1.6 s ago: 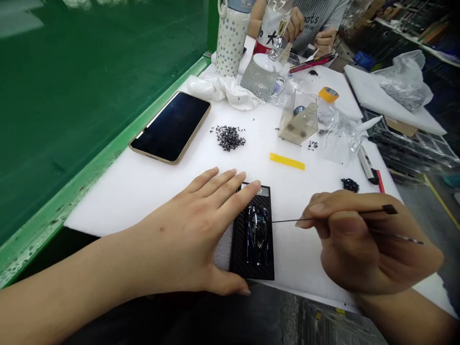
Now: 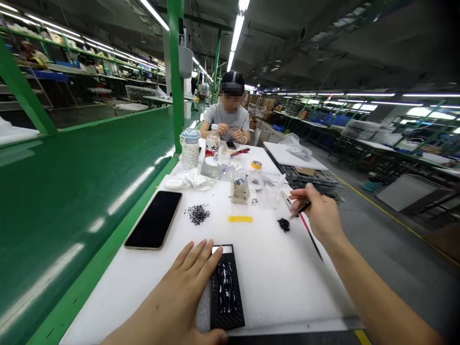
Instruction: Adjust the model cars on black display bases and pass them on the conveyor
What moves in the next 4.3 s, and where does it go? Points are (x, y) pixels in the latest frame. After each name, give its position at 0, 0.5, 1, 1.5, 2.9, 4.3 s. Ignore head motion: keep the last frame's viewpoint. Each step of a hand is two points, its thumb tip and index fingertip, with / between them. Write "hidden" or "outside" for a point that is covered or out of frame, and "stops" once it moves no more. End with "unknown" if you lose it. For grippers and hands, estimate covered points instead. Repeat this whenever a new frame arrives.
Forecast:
black metal tweezers: (300, 207) (318, 228) (315, 229) (323, 235) (238, 233) hidden
left hand: (214, 336)/(223, 251) (210, 309)/(223, 253) (209, 315)/(225, 251) (201, 317)/(224, 252) (197, 245)/(206, 251) (203, 247)/(208, 258)
right hand: (303, 185)/(289, 196) (306, 224)/(308, 224) (303, 224)/(305, 226) (310, 230)/(310, 232) (221, 242)/(227, 242) unknown

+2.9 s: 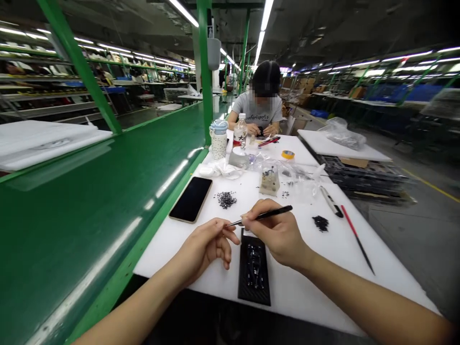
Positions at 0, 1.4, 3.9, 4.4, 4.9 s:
black metal tweezers: (264, 215) hidden hidden hidden (288, 293)
left hand: (226, 222)/(233, 230) (231, 226)/(235, 236) (263, 319)/(258, 231) stops

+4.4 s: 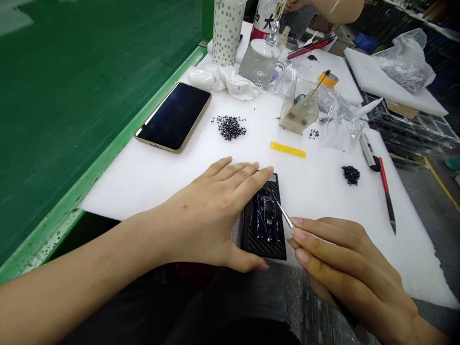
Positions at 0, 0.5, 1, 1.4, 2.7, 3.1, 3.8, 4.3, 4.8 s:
model car on black display base: (265, 218) (266, 215) (265, 209) (264, 206) (260, 208) stops
black metal tweezers: hidden (307, 250) (303, 252) (338, 260) (300, 104) (297, 120) (306, 121) (277, 134) (270, 137)
left hand: (265, 272)/(274, 172) (266, 272)/(271, 170) (266, 261)/(269, 168) (267, 263)/(267, 167) (262, 188)/(254, 155) (226, 143)/(231, 160) (215, 149)/(214, 159) (210, 145)/(213, 154) (214, 146)/(214, 155)

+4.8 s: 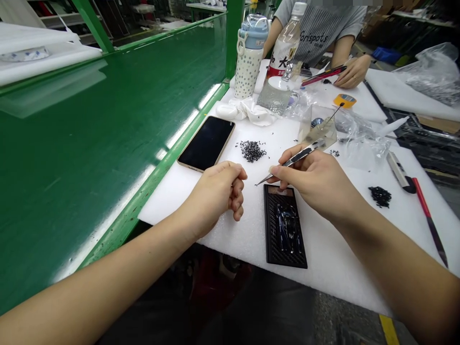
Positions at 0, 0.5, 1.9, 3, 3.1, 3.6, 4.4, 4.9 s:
black metal tweezers: (291, 161) (394, 122) (366, 159) (344, 210) (341, 217) (346, 217) (350, 216) (352, 216)
left hand: (242, 169)/(243, 178) (245, 171)/(247, 179) (257, 178)/(256, 189) (278, 219)/(275, 230) (276, 218)/(274, 230) (273, 213)/(275, 226) (276, 218)/(274, 226) (278, 216)/(274, 226)
right hand: (270, 167)/(279, 163) (328, 137)/(352, 132) (330, 157)/(348, 159) unknown

